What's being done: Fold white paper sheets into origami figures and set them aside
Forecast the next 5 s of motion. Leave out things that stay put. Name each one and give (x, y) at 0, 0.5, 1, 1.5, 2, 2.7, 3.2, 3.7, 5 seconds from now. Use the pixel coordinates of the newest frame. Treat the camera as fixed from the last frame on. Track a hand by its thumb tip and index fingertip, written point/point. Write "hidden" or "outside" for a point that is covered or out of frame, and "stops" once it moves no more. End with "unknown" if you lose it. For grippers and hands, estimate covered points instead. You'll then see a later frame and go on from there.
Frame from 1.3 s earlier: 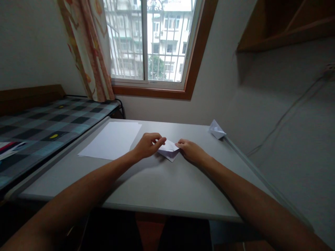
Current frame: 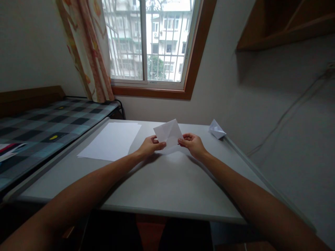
folded white paper: (169, 137) (169, 137) (168, 136) (169, 136) (170, 139) (169, 130) (170, 130) (170, 133) (166, 137)
left hand: (167, 144)/(165, 138) (165, 143)/(165, 140) (167, 145)/(166, 142) (168, 145)/(167, 141) (168, 147)/(166, 146) (167, 141)/(166, 144) (161, 133)/(160, 138) (160, 133)/(160, 137) (164, 141)/(163, 142)
right hand: (178, 140)/(182, 137) (177, 139)/(178, 142) (178, 138)/(178, 141) (177, 139)/(179, 141) (177, 141)/(179, 143) (172, 140)/(176, 145) (174, 139)/(176, 144) stops

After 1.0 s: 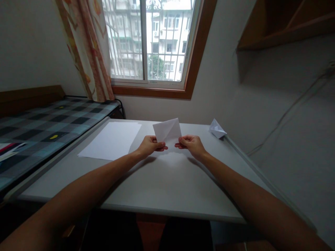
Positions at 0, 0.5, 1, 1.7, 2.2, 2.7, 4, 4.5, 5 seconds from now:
folded white paper: (169, 135) (169, 135) (170, 138) (169, 130) (170, 129) (170, 132) (166, 136) (170, 146) (172, 150)
left hand: (167, 144)/(166, 142) (168, 145)/(167, 141) (168, 146)/(166, 145) (167, 141)/(166, 144) (161, 132)/(160, 138) (160, 132)/(160, 137) (164, 141)/(163, 142) (167, 149)/(164, 152) (168, 152)/(165, 155)

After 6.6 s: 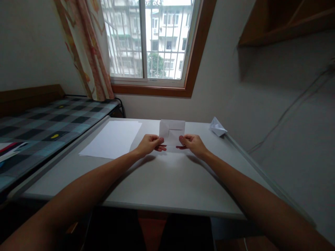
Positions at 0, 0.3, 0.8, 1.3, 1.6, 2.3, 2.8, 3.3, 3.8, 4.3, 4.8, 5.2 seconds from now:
folded white paper: (172, 137) (173, 137) (170, 137) (172, 141) (171, 143) (170, 146) (170, 148) (170, 155) (172, 158) (171, 155) (168, 142) (170, 137)
left hand: (166, 139)/(164, 143) (166, 137)/(164, 143) (163, 135)/(159, 141) (166, 141)/(161, 146) (165, 140)/(162, 145) (162, 136)/(161, 140) (161, 135)/(161, 139) (165, 139)/(163, 145) (168, 141)/(166, 146) (166, 139)/(164, 143) (159, 130)/(158, 133) (162, 136)/(160, 140)
right hand: (180, 137)/(181, 142) (179, 139)/(181, 143) (177, 141)/(180, 145) (182, 136)/(181, 139) (180, 138)/(181, 143) (181, 136)/(180, 140) (181, 135)/(180, 141) (177, 142)/(178, 145) (173, 145)/(174, 148) (174, 142)/(175, 146) (176, 145)/(178, 149) (176, 143)/(179, 146)

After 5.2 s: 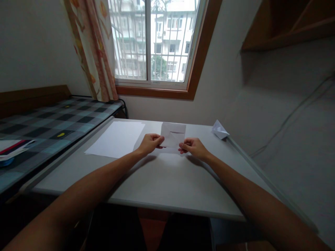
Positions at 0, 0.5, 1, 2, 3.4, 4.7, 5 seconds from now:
folded white paper: (173, 138) (174, 135) (174, 140) (173, 138) (174, 152) stops
left hand: (165, 138)/(163, 141) (168, 139)/(166, 139) (169, 141)/(169, 138) (163, 136)/(161, 136) (165, 152)/(165, 155) (167, 146)/(165, 145) (167, 147)/(164, 147)
right hand: (179, 144)/(181, 147) (183, 138)/(186, 125) (181, 142)/(180, 132) (184, 139)/(184, 138) (182, 159)/(178, 154) (178, 145)/(178, 143) (179, 146)/(179, 148)

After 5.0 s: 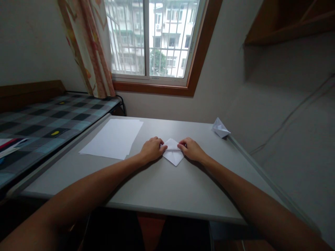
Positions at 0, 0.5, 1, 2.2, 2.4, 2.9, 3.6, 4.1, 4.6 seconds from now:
left hand: (167, 146)/(163, 146) (166, 144)/(165, 143) (168, 143)/(167, 142) (171, 147)/(169, 149) (171, 147)/(167, 149) (171, 148)/(168, 150) (173, 151)/(169, 152) (172, 157)/(167, 158) (172, 150)/(167, 153)
right hand: (179, 145)/(179, 147) (179, 143)/(181, 143) (180, 141)/(181, 144) (179, 141)/(180, 144) (179, 141)/(181, 144) (178, 152)/(175, 145) (179, 156)/(174, 146) (177, 157)/(172, 146) (181, 151)/(178, 147)

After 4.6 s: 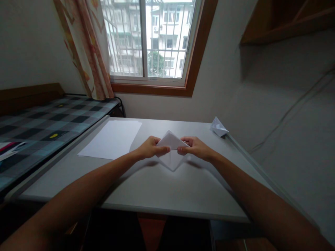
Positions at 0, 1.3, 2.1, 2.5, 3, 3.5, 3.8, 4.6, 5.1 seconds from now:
folded white paper: (171, 151) (169, 150) (170, 151) (171, 151) (171, 152) (170, 150) (170, 151) (178, 147) (178, 147)
right hand: (179, 150)/(177, 147) (181, 144)/(181, 147) (180, 143)/(183, 147) (178, 145)/(180, 149) (175, 147)/(180, 150) (179, 144)/(181, 149) (182, 145)/(181, 150) (185, 143)/(186, 144) (186, 143)/(187, 145)

